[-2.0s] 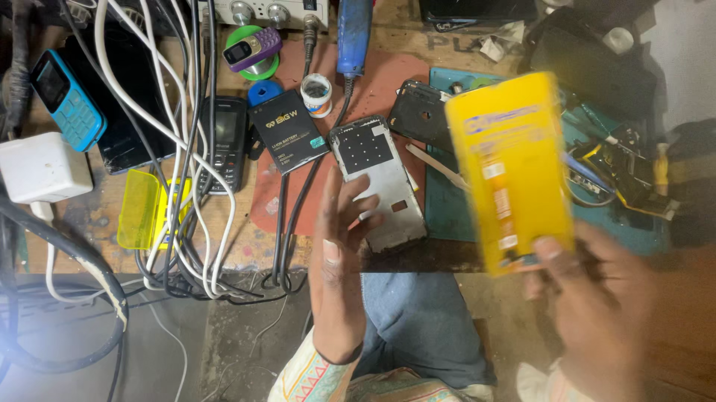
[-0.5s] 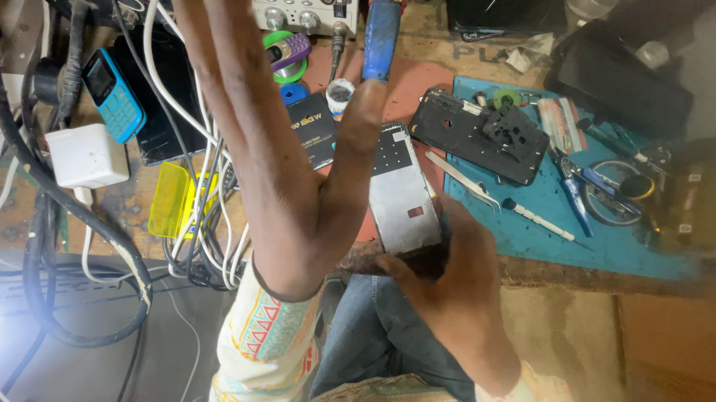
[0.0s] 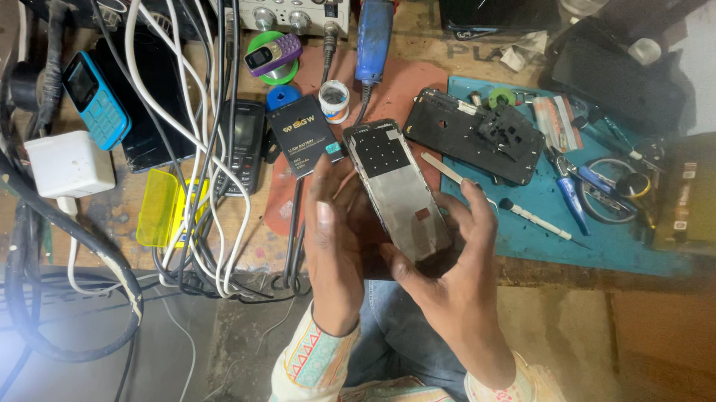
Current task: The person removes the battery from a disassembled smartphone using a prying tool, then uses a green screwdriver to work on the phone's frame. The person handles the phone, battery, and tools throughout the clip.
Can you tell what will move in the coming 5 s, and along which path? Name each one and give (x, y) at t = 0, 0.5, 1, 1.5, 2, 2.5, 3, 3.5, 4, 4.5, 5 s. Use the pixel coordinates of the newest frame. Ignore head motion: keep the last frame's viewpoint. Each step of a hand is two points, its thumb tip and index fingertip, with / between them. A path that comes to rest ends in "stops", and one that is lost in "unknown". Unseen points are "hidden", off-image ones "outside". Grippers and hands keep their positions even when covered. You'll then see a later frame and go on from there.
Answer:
disassembled smartphone frame: (398, 192) (400, 186) (427, 201) (400, 227) (409, 231) (400, 229) (407, 232) (412, 229) (413, 220) (367, 179) (372, 186)
left hand: (322, 210)/(329, 157) (321, 189)/(359, 146) (389, 197)/(363, 148) (322, 189)/(413, 156) (354, 227)/(418, 156) (375, 245)/(382, 153) (398, 244)/(386, 158) (408, 239)/(391, 160) (362, 200)/(427, 176) (312, 173)/(384, 140) (322, 177)/(387, 149)
right hand: (387, 254)/(470, 183) (436, 253)/(455, 198) (498, 237)/(441, 214) (406, 294)/(441, 241) (410, 308)/(450, 260) (421, 301)/(458, 241) (459, 285)/(438, 245) (464, 278)/(442, 234) (491, 250)/(498, 221) (471, 254)/(476, 232) (430, 266)/(429, 253)

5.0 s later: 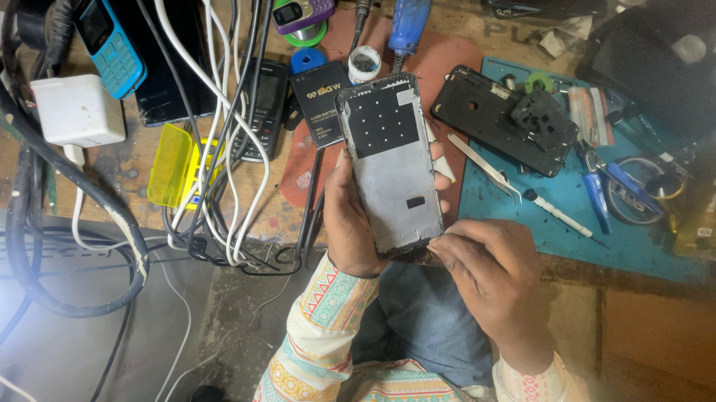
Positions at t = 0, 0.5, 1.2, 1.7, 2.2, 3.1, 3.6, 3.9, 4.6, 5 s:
disassembled smartphone frame: (392, 165) (379, 163) (379, 172) (380, 172) (380, 171) (381, 170) (384, 178) (376, 180) (382, 174) (384, 173)
left hand: (339, 152)/(408, 128) (324, 153)/(390, 122) (329, 162)/(398, 137) (325, 158)/(395, 133) (327, 159)/(395, 130) (328, 157)/(396, 128) (334, 161)/(399, 136) (328, 164)/(395, 144) (330, 156)/(402, 134) (332, 158)/(402, 134)
right hand: (438, 253)/(440, 240) (396, 319)/(405, 300) (412, 258)/(415, 247) (416, 280)/(422, 272) (424, 281)/(430, 268) (409, 265)/(417, 244) (402, 264)/(407, 255) (391, 267)/(400, 261) (404, 277)/(410, 255) (397, 267)/(395, 252)

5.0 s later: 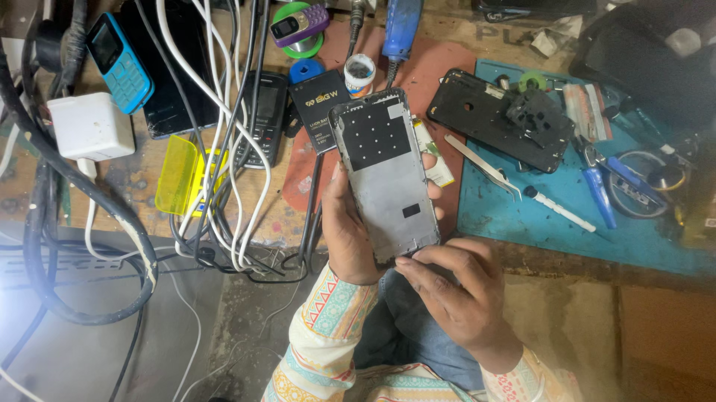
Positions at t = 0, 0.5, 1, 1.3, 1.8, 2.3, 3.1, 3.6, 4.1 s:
left hand: (333, 164)/(401, 138) (338, 163)/(411, 141) (338, 166)/(409, 141) (327, 156)/(401, 134) (331, 158)/(405, 138) (340, 167)/(414, 148) (339, 164)/(414, 144) (341, 164)/(416, 144) (343, 163)/(424, 151)
right hand: (402, 270)/(399, 255) (411, 291)/(413, 277) (391, 281)/(389, 268) (392, 305)/(400, 290) (403, 274)/(403, 257) (402, 279)/(403, 273) (423, 269)/(426, 258) (422, 296)/(429, 282) (403, 287)/(401, 274)

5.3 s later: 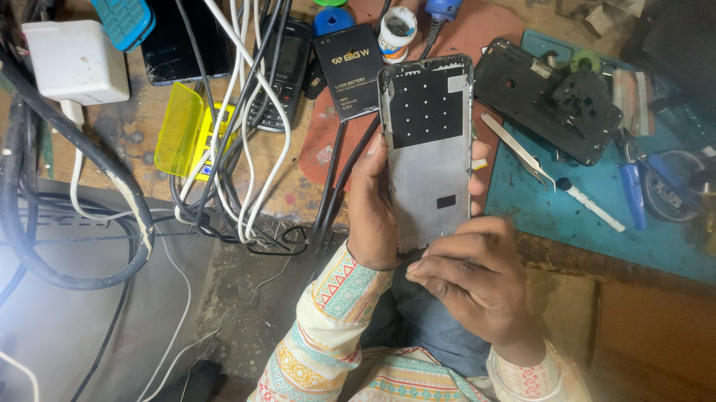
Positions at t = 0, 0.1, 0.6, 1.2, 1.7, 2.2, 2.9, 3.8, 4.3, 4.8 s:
disassembled smartphone frame: (425, 154) (421, 153) (409, 151) (402, 149) (403, 151) (399, 153) (383, 160) (317, 203) (322, 190) (369, 149)
left hand: (372, 142)/(447, 126) (368, 139)/(449, 126) (351, 135)/(439, 122) (341, 138)/(423, 117) (345, 137)/(427, 117) (342, 137)/(426, 117) (324, 146)/(404, 116) (248, 202)/(334, 159) (252, 185)/(340, 147) (310, 128)/(381, 99)
right hand: (415, 277)/(418, 264) (417, 284)/(424, 269) (439, 275)/(456, 255) (406, 281)/(414, 254) (431, 304)/(440, 287) (403, 300)/(419, 287) (559, 239)/(582, 246) (527, 233)/(534, 246) (517, 233)/(526, 248) (521, 234)/(532, 251)

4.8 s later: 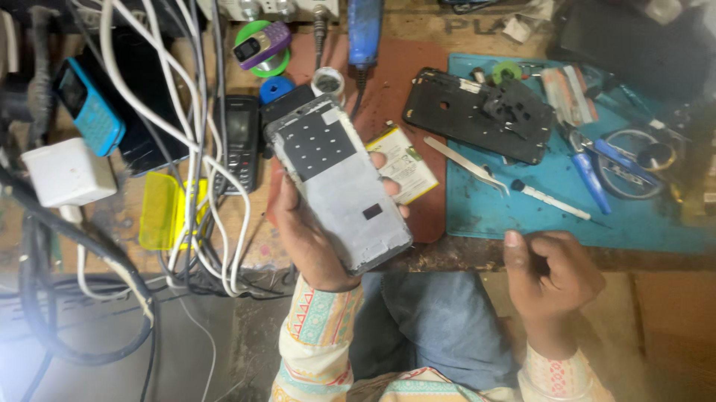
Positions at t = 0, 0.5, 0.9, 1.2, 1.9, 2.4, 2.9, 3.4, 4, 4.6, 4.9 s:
disassembled smartphone frame: (340, 185) (343, 180) (343, 179) (351, 177) (353, 174) (336, 165) (329, 166) (364, 268) (360, 279) (389, 275) (333, 170)
green screwdriver tool: hidden hidden hidden hidden (594, 385) outside (515, 324) (451, 308) (441, 313) (462, 306) (491, 305)
left hand: (281, 179)/(342, 138) (287, 177)/(344, 134) (287, 174)/(344, 131) (294, 169)/(352, 129) (294, 170)/(353, 128) (279, 172)/(357, 128) (268, 172)/(364, 137) (299, 259)/(399, 228) (301, 279)/(392, 246) (320, 266)/(422, 233) (266, 170)/(370, 135)
right hand: (512, 233)/(527, 248) (591, 143)/(570, 161) outside outside (584, 259)/(583, 274) outside/(451, 382) (526, 333)/(504, 296) (448, 323)/(456, 286) (468, 309)/(468, 297) (433, 330)/(446, 299) (510, 305)/(481, 296)

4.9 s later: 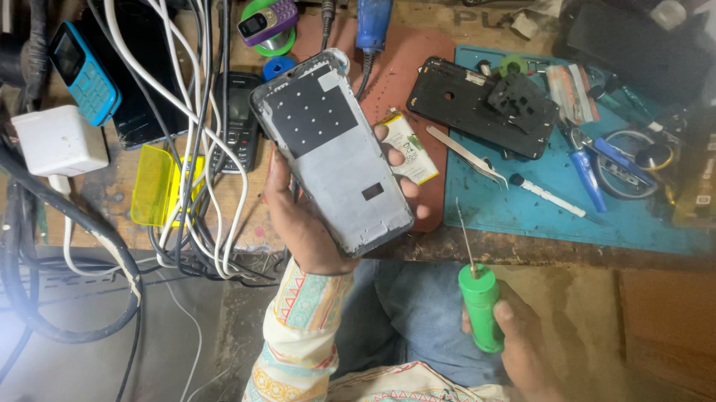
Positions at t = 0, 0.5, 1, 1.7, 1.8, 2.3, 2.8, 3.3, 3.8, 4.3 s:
disassembled smartphone frame: (332, 156) (338, 157) (341, 157) (342, 161) (342, 160) (347, 162) (350, 168) (351, 169) (345, 165) (352, 164)
green screwdriver tool: (481, 301) (477, 308) (480, 302) (479, 298) (479, 295) (477, 294) (471, 286) (467, 280) (477, 286) (487, 180)
left hand: (265, 153)/(372, 124) (276, 163)/(372, 129) (277, 164)/(382, 139) (277, 170)/(381, 134) (280, 171)/(381, 134) (286, 172)/(381, 131) (294, 174)/(379, 132) (296, 176)/(371, 138) (286, 175)/(383, 137) (296, 163)/(364, 127)
right hand: (500, 302)/(472, 292) (484, 323)/(478, 287) (489, 319)/(495, 288) (491, 313)/(484, 278) (490, 311)/(484, 281) (488, 304)/(483, 271) (483, 297)/(476, 266) (479, 291)/(469, 262) (491, 298)/(474, 264) (436, 201)/(452, 183)

